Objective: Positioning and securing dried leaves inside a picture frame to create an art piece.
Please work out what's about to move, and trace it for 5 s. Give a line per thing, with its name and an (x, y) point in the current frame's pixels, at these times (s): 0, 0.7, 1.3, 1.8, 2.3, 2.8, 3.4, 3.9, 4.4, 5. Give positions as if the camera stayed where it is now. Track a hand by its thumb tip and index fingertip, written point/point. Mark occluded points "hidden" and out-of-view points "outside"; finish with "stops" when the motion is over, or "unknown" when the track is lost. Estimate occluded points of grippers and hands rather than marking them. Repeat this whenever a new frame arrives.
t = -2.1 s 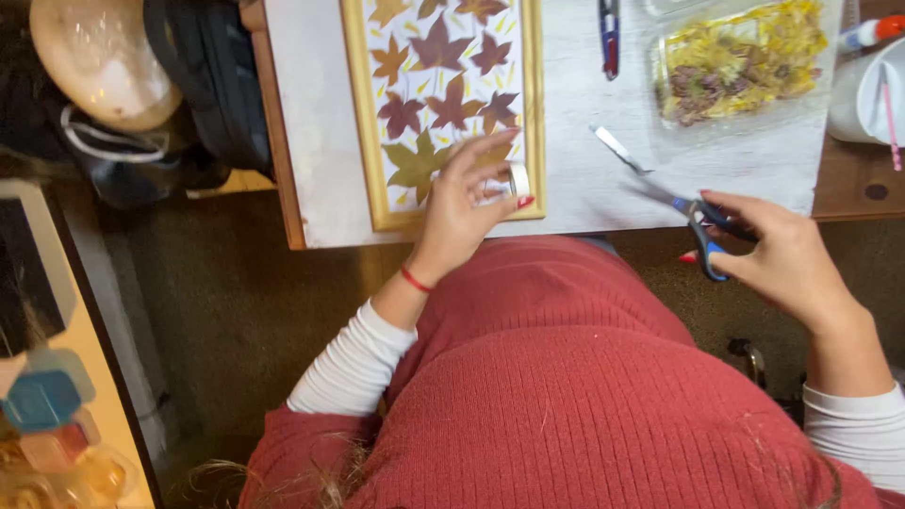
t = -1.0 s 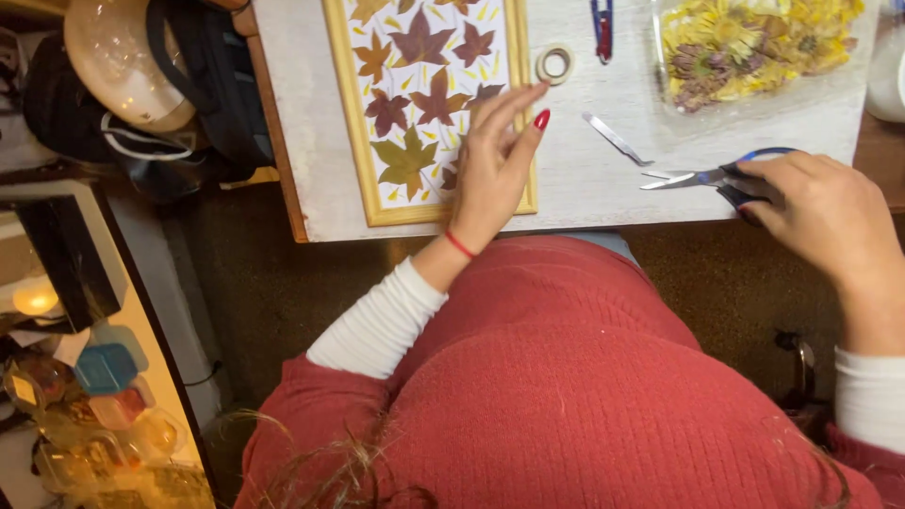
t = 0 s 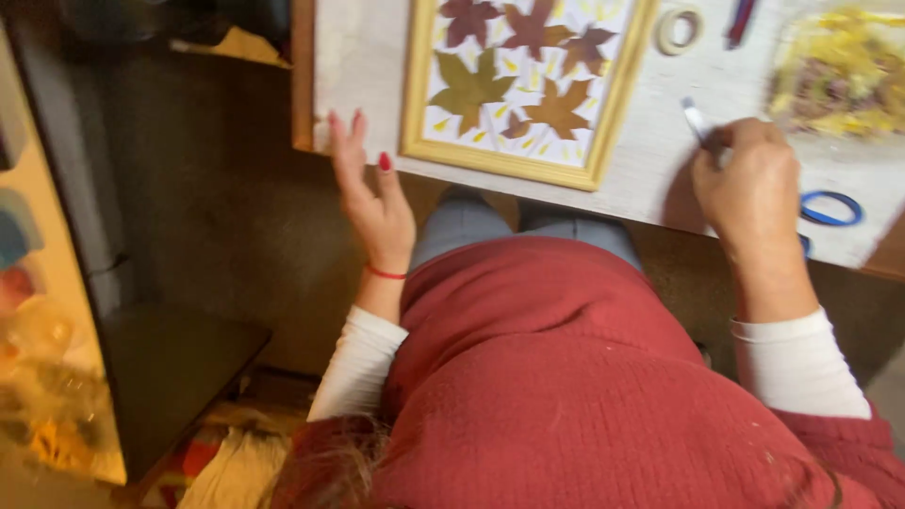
curved metal tweezers: (699, 124) (707, 130) (655, 75) (598, 89) (538, 90) (530, 89) (528, 89) (542, 81) (695, 106) (744, 143)
large green dried leaf: (471, 88) (471, 88) (471, 88) (471, 88) (471, 88) (471, 88) (471, 88) (486, 101) (619, 114) (679, 141)
small piece of white tape: hidden hidden (490, 184) hidden hidden hidden hidden hidden (459, 190) hidden
left hand: (384, 153)/(333, 116) (450, 188)/(426, 138) (508, 226)/(497, 178) (507, 232)/(497, 176) (506, 235)/(505, 169) (503, 234)/(503, 169) (500, 232)/(500, 172) (499, 245)/(488, 181) (489, 252)/(476, 188) (502, 211)/(520, 190)
right hand: (705, 157)/(720, 147) (688, 147)/(722, 132) (644, 84)/(642, 81) (587, 110)/(588, 96) (530, 106)/(537, 102) (521, 106)/(531, 104) (519, 108)/(530, 106) (528, 99)/(538, 98) (666, 123)/(673, 122) (720, 148)/(726, 152)

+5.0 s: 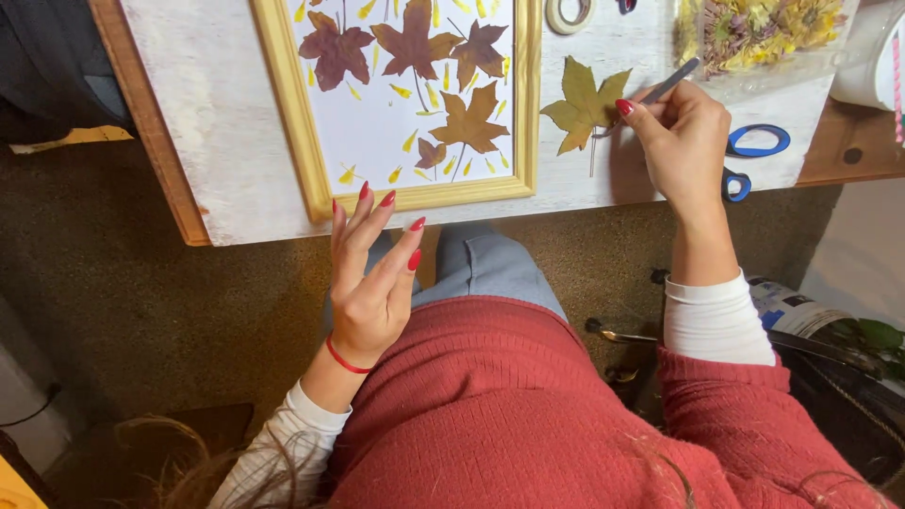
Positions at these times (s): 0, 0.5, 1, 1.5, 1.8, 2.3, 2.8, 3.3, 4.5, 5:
curved metal tweezers: (652, 96) (599, 127) (456, 202) (447, 198) (442, 195) (444, 207) (401, 216) (384, 220) (370, 212) (369, 206)
small piece of white tape: hidden hidden (367, 227) (360, 229) (355, 231) (342, 223) (318, 189) (307, 195) (286, 200) (285, 193)
left hand: (412, 252)/(422, 227) (368, 246)/(391, 199) (312, 322)/(354, 220) (295, 337)/(356, 227) (287, 340)/(351, 225) (239, 320)/(333, 222) (184, 287)/(312, 208) (169, 291)/(307, 209) (166, 348)/(284, 197) (121, 320)/(284, 204)
right hand: (629, 104)/(637, 106) (586, 127)/(581, 142) (416, 223)/(416, 224) (402, 223)/(393, 222) (404, 225)/(397, 227) (389, 228)/(380, 221) (352, 198)/(336, 179) (338, 207)/(318, 185) (351, 201)/(323, 189) (334, 193)/(322, 186)

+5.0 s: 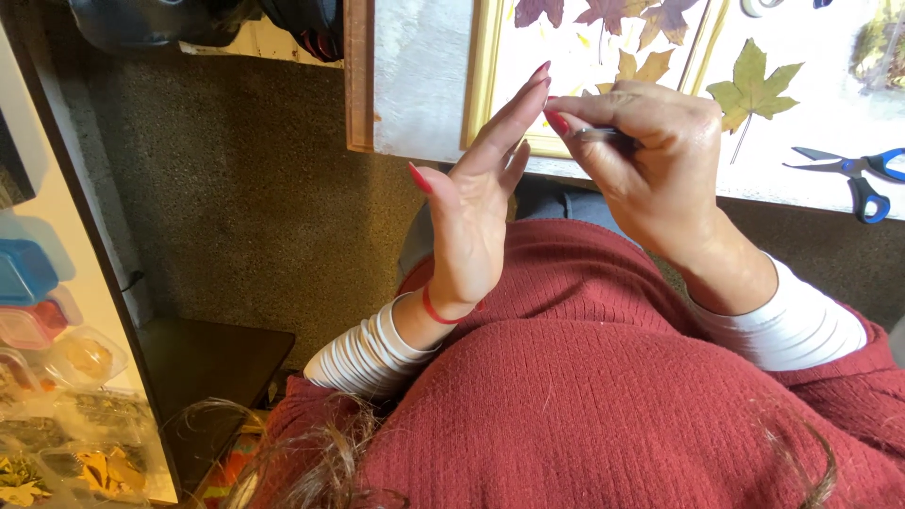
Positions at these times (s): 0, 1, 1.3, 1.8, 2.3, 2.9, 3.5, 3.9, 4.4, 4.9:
curved metal tweezers: (602, 134) (635, 118) (627, 125) (629, 112) (618, 110) (626, 114) (629, 148) (629, 159) (619, 157) (616, 158)
small piece of white tape: (547, 102) (554, 110) (556, 119) (563, 119) (557, 124) (553, 125) (558, 169) (557, 169) (548, 166) (546, 166)
left hand: (404, 175)/(534, 115) (413, 128)/(547, 128) (442, 123)/(554, 127) (455, 120)/(560, 113) (446, 122)/(551, 122) (498, 150)/(548, 117) (548, 178)/(563, 154) (548, 174)/(563, 150) (544, 173)/(557, 147) (541, 166)/(552, 143)
right hand: (571, 118)/(565, 108) (574, 126)/(573, 102) (568, 138)/(570, 133) (572, 131)/(578, 126) (565, 131)/(575, 117) (571, 141)/(572, 129) (595, 173)/(575, 179) (581, 174)/(569, 175) (570, 170)/(556, 165) (566, 169)/(554, 159)

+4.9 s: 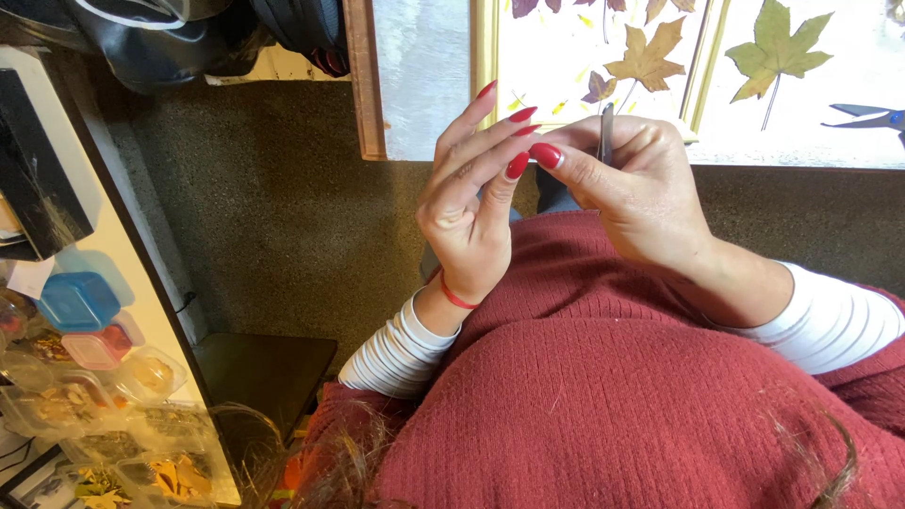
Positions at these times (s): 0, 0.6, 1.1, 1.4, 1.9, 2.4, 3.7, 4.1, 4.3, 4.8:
curved metal tweezers: (605, 140) (597, 146) (583, 134) (578, 139) (577, 138) (573, 135) (593, 110) (729, 123) (741, 123) (822, 124)
small piece of white tape: (532, 157) (519, 142) (516, 122) (518, 116) (520, 115) (515, 113) (504, 100) (558, 124) (578, 123) (621, 172)
left hand: (525, 159)/(533, 134) (506, 153)/(519, 134) (493, 139)/(513, 105) (495, 142)/(510, 109) (493, 142)/(514, 113) (484, 130)/(507, 103) (476, 121)/(494, 91) (515, 155)/(548, 111) (541, 160)/(570, 110) (525, 154)/(616, 160)
right hand: (555, 157)/(542, 148) (540, 156)/(532, 144) (529, 128)/(534, 106) (532, 125)/(536, 113) (538, 121)/(539, 115) (537, 120)/(538, 114) (543, 109)/(542, 94) (802, 44)/(697, 129) (811, 73)/(734, 120) (756, 145)/(756, 92)

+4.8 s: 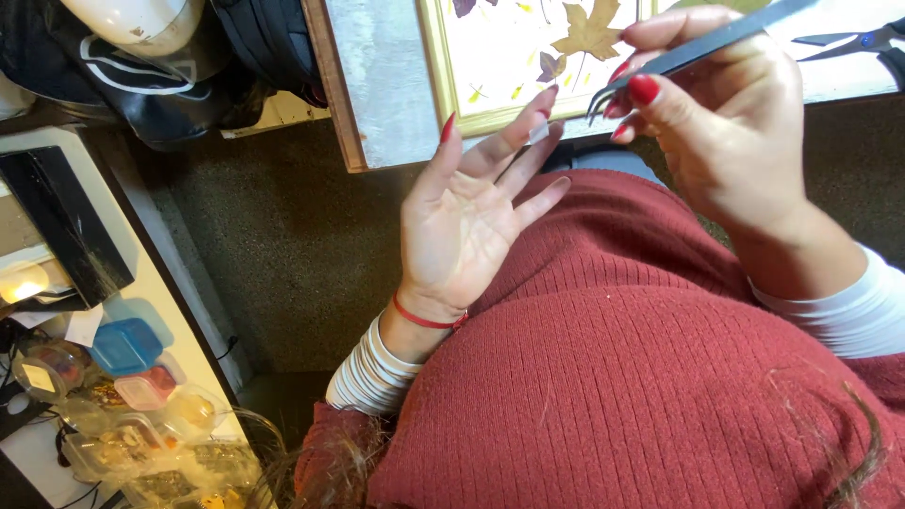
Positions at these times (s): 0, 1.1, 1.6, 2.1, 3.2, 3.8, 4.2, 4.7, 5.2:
curved metal tweezers: (696, 49) (694, 198) (693, 195) (696, 195) (681, 202) (681, 200) (675, 198) (706, 157) hidden
small piece of white tape: (537, 131) (525, 142) (527, 138) (525, 137) (524, 154) (520, 138) (516, 138) hidden hidden
left hand: (449, 130)/(530, 122) (420, 184)/(534, 174) (422, 181)/(536, 168) (415, 180)/(530, 166) (397, 161)/(520, 166) (396, 163)/(518, 166) (393, 164)/(518, 166) (388, 182)/(515, 157) (301, 271)/(308, 172)
right hand: (641, 81)/(636, 35) (598, 159)/(633, 158) (594, 156)/(637, 153) (594, 156)/(642, 149) (581, 166)/(615, 160) (577, 157)/(613, 163) (576, 153)/(600, 161) (599, 168)/(618, 139) (624, 102)/(599, 125)

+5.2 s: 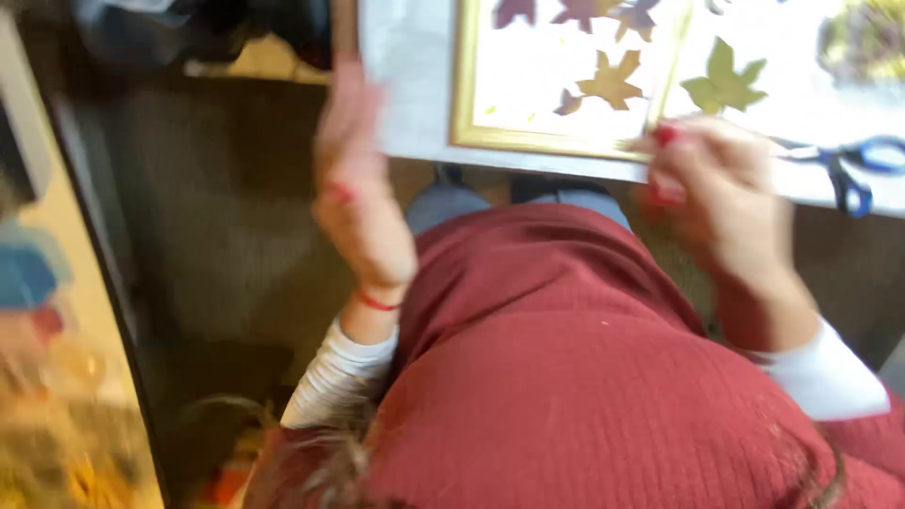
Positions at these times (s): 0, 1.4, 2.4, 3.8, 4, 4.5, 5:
curved metal tweezers: hidden hidden hidden (553, 314) (896, 229) outside outside
small piece of white tape: hidden hidden hidden (453, 450) (806, 296) outside outside
left hand: (342, 179)/(373, 85) (135, 420)/(91, 411) (103, 488)/(54, 473) (443, 465)/(448, 449) (795, 373)/(838, 352) outside outside
right hand: (678, 137)/(645, 150) (240, 264)/(241, 255) (71, 104)/(68, 92) (547, 364)/(528, 362) (811, 298)/(774, 283) outside outside

